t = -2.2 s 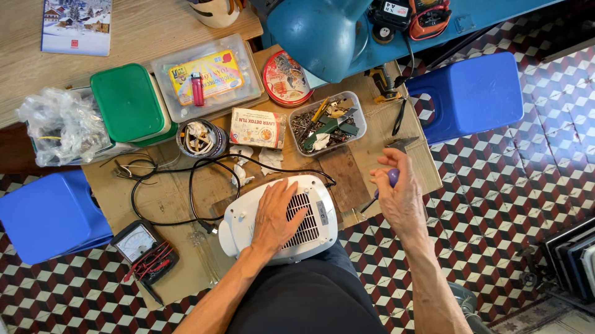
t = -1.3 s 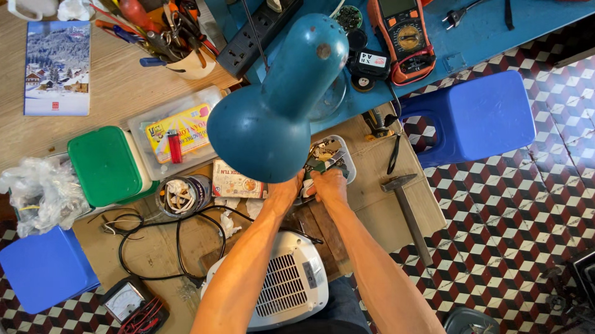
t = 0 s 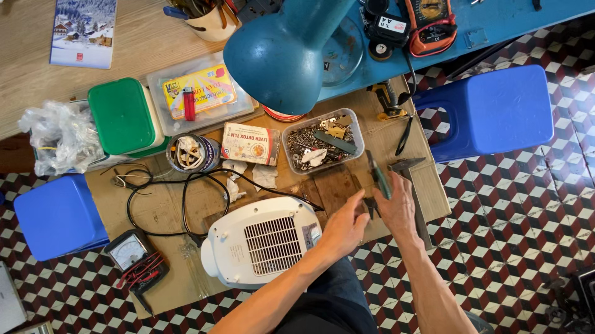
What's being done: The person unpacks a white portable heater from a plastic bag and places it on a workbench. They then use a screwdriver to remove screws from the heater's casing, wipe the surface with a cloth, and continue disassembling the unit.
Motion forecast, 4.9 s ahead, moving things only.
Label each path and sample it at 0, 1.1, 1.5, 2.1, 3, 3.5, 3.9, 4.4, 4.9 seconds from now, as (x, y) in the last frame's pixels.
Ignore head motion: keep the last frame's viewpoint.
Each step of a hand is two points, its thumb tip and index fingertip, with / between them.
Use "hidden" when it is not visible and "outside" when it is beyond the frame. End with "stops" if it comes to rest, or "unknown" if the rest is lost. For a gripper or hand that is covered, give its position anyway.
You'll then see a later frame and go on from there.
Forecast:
green utility knife: (378, 176) (368, 201) stops
yellow-handled snips: (370, 204) (356, 207) stops
flat gray-green strip: (336, 142) (336, 142) (336, 142) (336, 142) (336, 142) (336, 142) (336, 154) (326, 174) (289, 171)
small tan flat piece: (336, 132) hidden hidden hidden hidden hidden hidden (280, 185) (253, 187)
crumpled white tissue: (314, 157) (262, 197) (260, 200) (281, 168) (249, 201) (255, 202) (257, 206) (271, 207) (230, 216)
small white glue bottle: hidden hidden hidden (304, 152) (269, 184) (249, 201) (247, 202) (263, 202) (227, 213)
left hand: (362, 215)/(358, 193) (258, 198)/(262, 183) (257, 197)/(262, 187) (290, 160)/(286, 157) (251, 190)/(256, 188) (252, 188)/(259, 189) (250, 188)/(260, 188) (261, 192)/(271, 190) (223, 204)/(236, 204)
right hand: (375, 187)/(389, 172) (343, 143)/(346, 140) (337, 142)/(339, 145) (306, 161)/(307, 160) (334, 149)/(334, 139) (327, 152)/(328, 135) (328, 156)/(335, 140) (308, 173)/(306, 170) (258, 177)/(263, 172)

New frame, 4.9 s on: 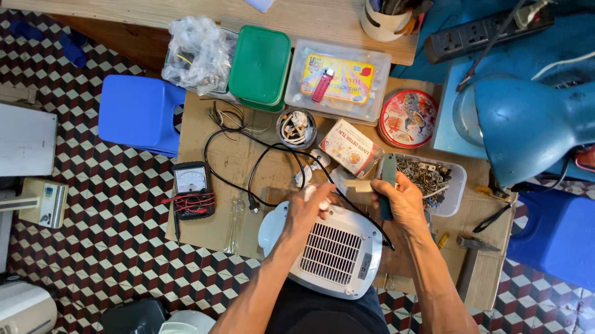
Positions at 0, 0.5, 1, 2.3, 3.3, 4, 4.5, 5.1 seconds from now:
flat gray-green strip: (387, 186) (307, 129) (300, 134) (274, 170) (279, 172) (393, 198) (427, 184) (450, 208)
thin red-and-black screwdriver: (407, 193) (407, 193) (407, 193) (407, 193) (407, 193) hidden hidden (423, 184)
small tan flat piece: (358, 186) hidden hidden (295, 131) stops
crumpled white tissue: (317, 198) (244, 205) (225, 181) (237, 174) (235, 177) (292, 203) (301, 207) (373, 200)
small white glue bottle: (310, 192) (289, 162) (269, 134) stops
left hand: (328, 188)/(333, 192) (246, 188)/(257, 191) (226, 170)/(238, 166) (242, 163)/(255, 165) (247, 169)/(258, 173) (304, 198)/(310, 191) (314, 202)/(316, 201) (391, 199)/(393, 198)
right hand: (373, 181)/(376, 178) (298, 123)/(296, 118) (297, 139)/(301, 132) (267, 156)/(266, 162) (265, 164)/(268, 168) (382, 183)/(379, 190) (419, 188)/(426, 184) (430, 207)/(434, 208)

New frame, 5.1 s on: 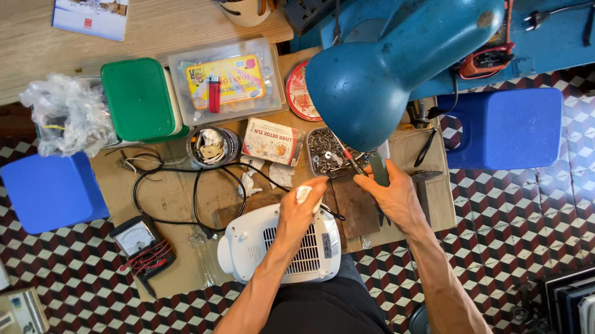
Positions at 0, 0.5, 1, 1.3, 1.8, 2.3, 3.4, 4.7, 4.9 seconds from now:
flat gray-green strip: (378, 170) (343, 186) (333, 191) (340, 188) (343, 193) (342, 189) (353, 165) (330, 141) (330, 141)
thin red-and-black screwdriver: (350, 156) (305, 166) (304, 167) (304, 164) (307, 163) (306, 165) (406, 194) stops
crumpled white tissue: (305, 195) (292, 194) (290, 195) (285, 192) (285, 195) (286, 194) (289, 218) (284, 216) (283, 218)
short white wire sleeve: (363, 156) (363, 156) (363, 156) (363, 156) (363, 156) (363, 156) hidden hidden (346, 168)
left hand: (319, 188)/(325, 183) (306, 182)/(316, 174) (304, 182)/(315, 174) (301, 178)/(311, 174) (302, 183)/(312, 175) (301, 182)/(313, 179) (283, 198)/(298, 224) stops
right hand: (360, 178)/(367, 175) (323, 193)/(326, 187) (316, 197)/(326, 192) (319, 189)/(322, 189) (328, 185)/(322, 189) (317, 193)/(323, 185) (351, 169)/(356, 163) (340, 143)/(342, 137) (360, 149)/(360, 151)

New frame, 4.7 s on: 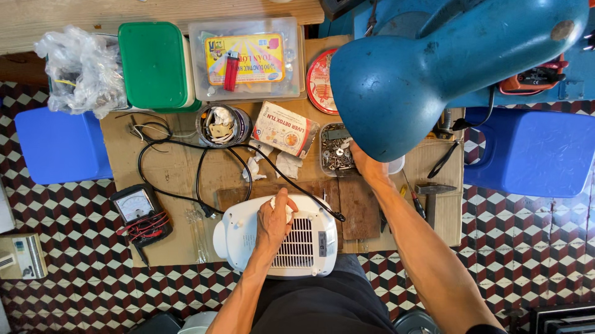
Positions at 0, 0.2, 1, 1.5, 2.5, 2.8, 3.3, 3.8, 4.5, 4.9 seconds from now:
crumpled white tissue: (284, 207) (282, 208) (277, 209) (238, 219) (247, 217) (231, 220) (206, 224) (181, 228) (183, 214) (185, 218)
short white wire sleeve: hidden (355, 165) (364, 162) (364, 162) (364, 162) (330, 173) (219, 191) (218, 149) (216, 107) (222, 109)
left hand: (283, 190)/(294, 212) (282, 190)/(294, 213) (271, 201)/(285, 200) (232, 208)/(236, 200) (239, 210)/(247, 202) (249, 211)/(254, 199) (200, 201)/(200, 196) (182, 221)/(188, 213) (173, 215)/(183, 197) (169, 217)/(183, 205)
right hand: (353, 138)/(356, 133) (373, 148)/(373, 150) (377, 165)/(374, 163) (286, 173)/(288, 170) (383, 168)/(382, 162) (344, 189)/(344, 176) (231, 194)/(235, 186) (217, 118)/(219, 117) (225, 132)/(229, 127) (225, 130)/(226, 122)

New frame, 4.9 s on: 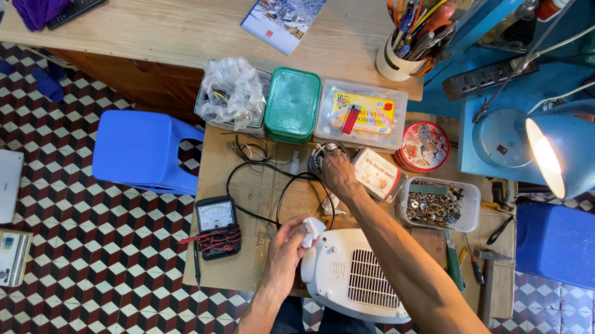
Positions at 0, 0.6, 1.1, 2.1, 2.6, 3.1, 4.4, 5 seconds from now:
crumpled white tissue: (312, 230) (308, 228) (341, 240) hidden hidden (350, 207) (246, 90) (263, 102)
twisted white tissue scrap: (331, 205) (331, 205) (331, 205) (342, 188) hidden hidden hidden hidden
left hand: (303, 226)/(307, 219) (298, 224)/(301, 217) (336, 232)/(339, 225) (338, 206)/(346, 191) (342, 200)/(345, 193) (343, 208)/(342, 203) (246, 107)/(250, 105) (335, 275)/(315, 238)
right hand: (327, 166)/(328, 160) (331, 169)/(333, 165) (349, 254)/(352, 234) (379, 210)/(379, 205) (357, 204)/(366, 203) (352, 212)/(347, 219) (355, 239)/(361, 222) (418, 292)/(422, 277)

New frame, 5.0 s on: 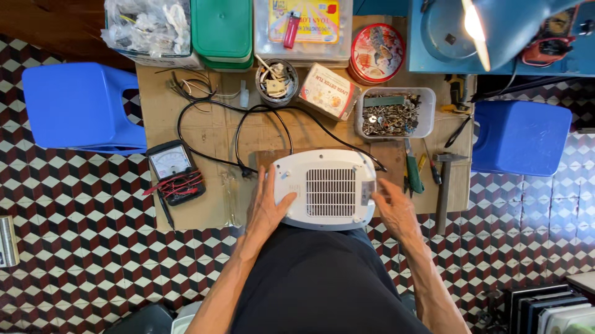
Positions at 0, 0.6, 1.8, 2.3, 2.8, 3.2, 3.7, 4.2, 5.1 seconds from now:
white portable heater: (321, 189) (313, 187) (315, 185) (318, 186) (300, 189) (289, 193) (314, 177) (314, 177) (322, 176)
purple-handled screwdriver: hidden hidden hidden hidden hidden (409, 185) hidden hidden (416, 157)
thin red-and-black screwdriver: (432, 166) (425, 151) (429, 156) (429, 156) (429, 156) (429, 156) (429, 156) (429, 156) hidden
left hand: (293, 195)/(268, 165) (311, 200)/(266, 172) (314, 197)/(270, 174) (307, 203)/(267, 187) (263, 200)/(262, 200) (242, 202)/(251, 197) (296, 189)/(275, 192) (299, 191)/(272, 183) (300, 178)/(277, 156)
right hand: (374, 192)/(379, 179) (423, 168)/(425, 168) (410, 185)/(412, 189) (377, 166)/(373, 154) (362, 183)/(354, 170) (356, 217)/(365, 169) (370, 186)/(371, 161) (354, 209)/(366, 200) (414, 155)/(424, 148)

